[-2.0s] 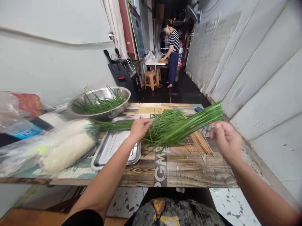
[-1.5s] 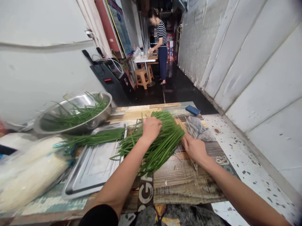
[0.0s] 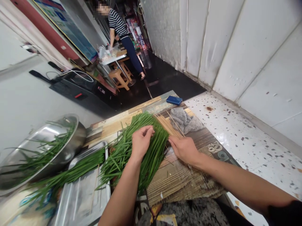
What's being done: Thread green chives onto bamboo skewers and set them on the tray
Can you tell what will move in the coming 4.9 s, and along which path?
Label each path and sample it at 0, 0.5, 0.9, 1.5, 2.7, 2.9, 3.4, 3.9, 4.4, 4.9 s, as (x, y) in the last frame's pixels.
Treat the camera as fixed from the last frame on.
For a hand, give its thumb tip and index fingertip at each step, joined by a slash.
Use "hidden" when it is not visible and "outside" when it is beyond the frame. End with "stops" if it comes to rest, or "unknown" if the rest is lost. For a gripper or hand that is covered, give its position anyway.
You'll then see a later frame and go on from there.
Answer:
left hand: (153, 128)/(154, 127) (154, 129)/(155, 127) (155, 129)/(155, 127) (146, 131)/(149, 127) (145, 131)/(145, 131) (145, 129)/(146, 130) (154, 128)/(154, 127) (155, 128)/(156, 127) stops

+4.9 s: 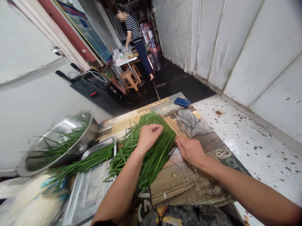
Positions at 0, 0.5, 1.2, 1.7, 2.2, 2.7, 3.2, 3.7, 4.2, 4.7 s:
bamboo skewer threaded with green chives: (159, 149) (162, 151) (134, 169) (122, 202) (151, 149) (150, 164) (156, 155) stops
left hand: (162, 129)/(163, 128) (161, 133)/(166, 129) (125, 155)/(137, 146) (106, 190)/(129, 166) (142, 186)/(145, 177) (127, 180)/(131, 168) (149, 130)/(150, 129) (153, 130)/(154, 130) (151, 129)/(153, 128) (155, 130)/(157, 130)
right hand: (177, 141)/(178, 143) (178, 141)/(177, 143) (167, 158)/(159, 150) unknown

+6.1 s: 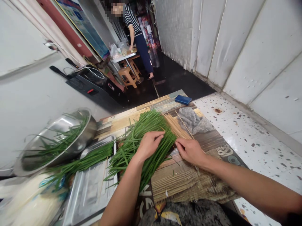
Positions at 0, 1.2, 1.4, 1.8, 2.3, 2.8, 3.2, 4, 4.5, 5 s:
left hand: (161, 134)/(164, 132) (161, 133)/(161, 135) (160, 131)/(161, 131) (160, 130)/(162, 131) (164, 133)/(166, 133) (160, 134)/(158, 134) (158, 135)/(155, 136) (160, 129)/(162, 131) (163, 130)/(164, 131) (153, 132)/(155, 132)

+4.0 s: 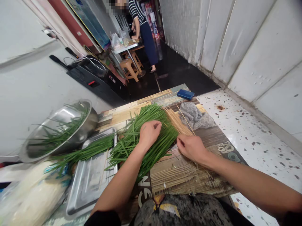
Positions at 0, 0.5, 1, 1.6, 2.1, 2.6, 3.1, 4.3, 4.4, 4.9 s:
left hand: (160, 124)/(162, 125) (163, 125)/(165, 125) (154, 126)/(155, 127) (161, 123)/(159, 125) (161, 123)/(160, 125) (161, 123)/(162, 125) (161, 123)/(163, 125) (153, 122)/(157, 121) (155, 122)/(158, 121) (159, 123)/(159, 122)

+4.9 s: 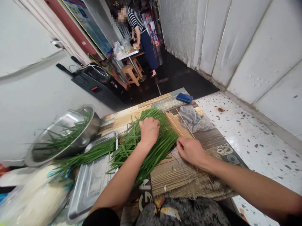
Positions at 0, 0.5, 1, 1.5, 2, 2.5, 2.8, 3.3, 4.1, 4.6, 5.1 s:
left hand: (159, 126)/(159, 125) (160, 124)/(159, 127) (161, 126)/(163, 128) (162, 126)/(164, 128) (162, 129)/(164, 129) (156, 123)/(156, 122) (156, 123)/(154, 122) (156, 121)/(155, 122) (160, 126)/(161, 128) (162, 126)/(163, 127) (156, 127)/(158, 127)

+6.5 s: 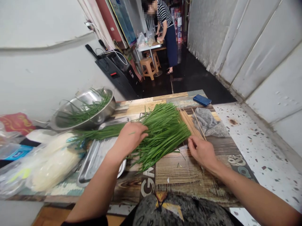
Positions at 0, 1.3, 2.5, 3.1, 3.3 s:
left hand: (149, 135)/(148, 133) (148, 149)/(149, 151) (148, 148)/(150, 148) (139, 150)/(140, 150) (131, 151)/(132, 151)

